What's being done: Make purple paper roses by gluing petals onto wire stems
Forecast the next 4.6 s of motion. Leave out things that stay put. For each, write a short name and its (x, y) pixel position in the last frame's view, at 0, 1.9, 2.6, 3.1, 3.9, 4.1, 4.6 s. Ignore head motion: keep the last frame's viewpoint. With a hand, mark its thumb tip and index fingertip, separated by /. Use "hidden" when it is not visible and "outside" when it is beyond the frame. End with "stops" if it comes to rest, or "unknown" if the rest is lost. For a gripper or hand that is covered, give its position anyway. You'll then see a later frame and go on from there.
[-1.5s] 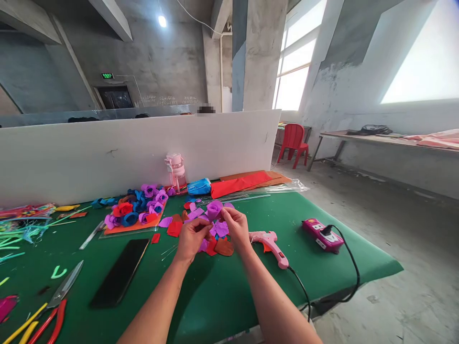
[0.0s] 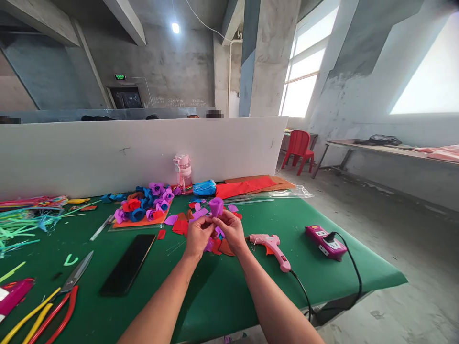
purple paper rose on wire stem: (216, 207) (214, 212) (199, 208) (193, 215) (188, 217) stops
right hand: (214, 219)/(213, 213) (215, 225)/(213, 219) (200, 221)/(200, 218) (195, 226)/(196, 221) (192, 228)/(192, 223) (196, 224)/(194, 225) (194, 224)/(196, 223)

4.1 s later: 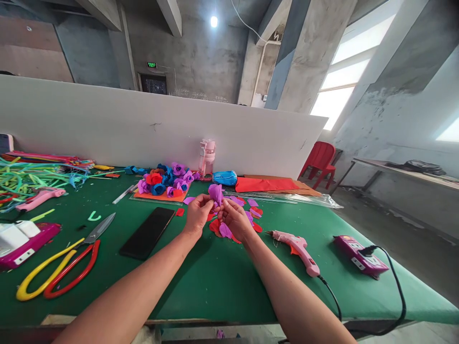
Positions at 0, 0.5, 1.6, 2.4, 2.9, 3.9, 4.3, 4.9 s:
pink hot glue gun: (298, 247) (298, 247) (298, 247) (298, 247) (298, 247) (298, 216) (261, 206) (245, 203)
left hand: (216, 201)/(214, 202) (217, 202)/(215, 204) (213, 198)/(213, 201) (218, 197)/(215, 191) (217, 198)/(213, 191) (218, 202)/(216, 195) stops
right hand: (224, 202)/(220, 204) (221, 202)/(222, 202) (226, 200)/(224, 204) (220, 202)/(217, 206) (249, 209)/(243, 200) (292, 228)/(295, 228) (252, 218)/(251, 221) (238, 215)/(237, 206)

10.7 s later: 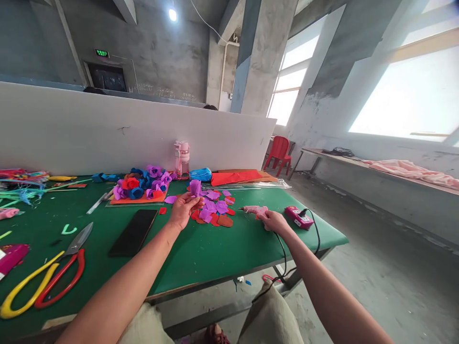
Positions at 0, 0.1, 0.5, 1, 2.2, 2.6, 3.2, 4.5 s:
purple paper rose on wire stem: (196, 188) (195, 188) (192, 187) (191, 188) (192, 188) (189, 189) (198, 188) (208, 188)
right hand: (257, 214)/(263, 221) (258, 214)/(265, 222) (219, 187)/(210, 191) (206, 192)/(197, 193) (204, 195)/(197, 192) (196, 201)/(192, 192) (203, 195)/(200, 192) (205, 195)/(207, 196)

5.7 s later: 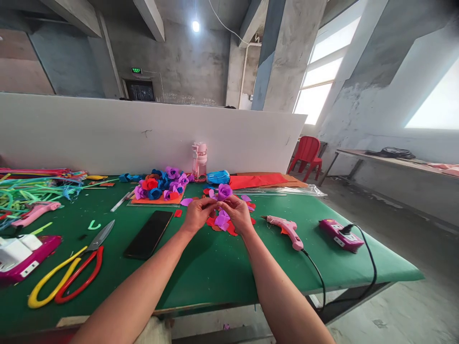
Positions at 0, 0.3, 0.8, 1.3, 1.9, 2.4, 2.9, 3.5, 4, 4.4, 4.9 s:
purple paper rose on wire stem: (224, 193) (224, 194) (212, 192) (220, 187) (217, 193) (214, 190) (213, 187) (221, 190) (219, 190) (215, 188) (219, 190)
left hand: (220, 204)/(220, 205) (219, 204)/(221, 206) (212, 199)/(212, 200) (217, 202)/(218, 204) (213, 200)/(214, 201) (213, 200)/(213, 202) (213, 200)/(213, 202) (223, 207)/(223, 209) (221, 206)/(219, 208) (220, 204)/(217, 206) (224, 206)/(220, 209)
right hand: (219, 202)/(218, 201) (218, 203)/(217, 200) (227, 196)/(222, 198) (219, 201)/(219, 195) (218, 201)/(218, 197) (232, 193)/(230, 201) (232, 193)/(230, 205) (219, 200)/(218, 204) (226, 195)/(217, 200) (227, 195)/(221, 199) (219, 200)/(218, 203)

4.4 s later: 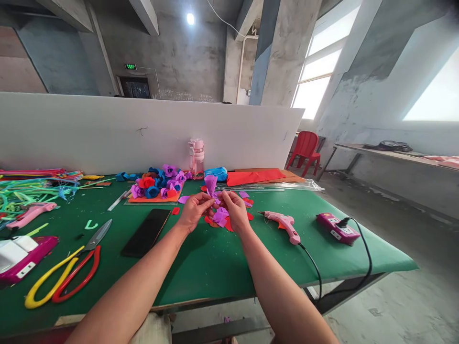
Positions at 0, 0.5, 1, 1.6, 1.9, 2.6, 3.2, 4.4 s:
purple paper rose on wire stem: (211, 184) (215, 187) (216, 186) (199, 179) (199, 181) (213, 200) stops
left hand: (216, 200)/(213, 202) (220, 203)/(217, 206) (220, 203)/(216, 205) (208, 194)/(206, 194) (210, 193)/(210, 190) (208, 198)/(211, 198) (207, 201)/(211, 201) (211, 201)/(216, 202)
right hand: (223, 191)/(217, 196) (216, 196)/(214, 200) (216, 196)/(215, 200) (208, 204)/(206, 205) (211, 203)/(206, 203) (221, 193)/(215, 197) (220, 193)/(213, 195) (211, 205)/(207, 193)

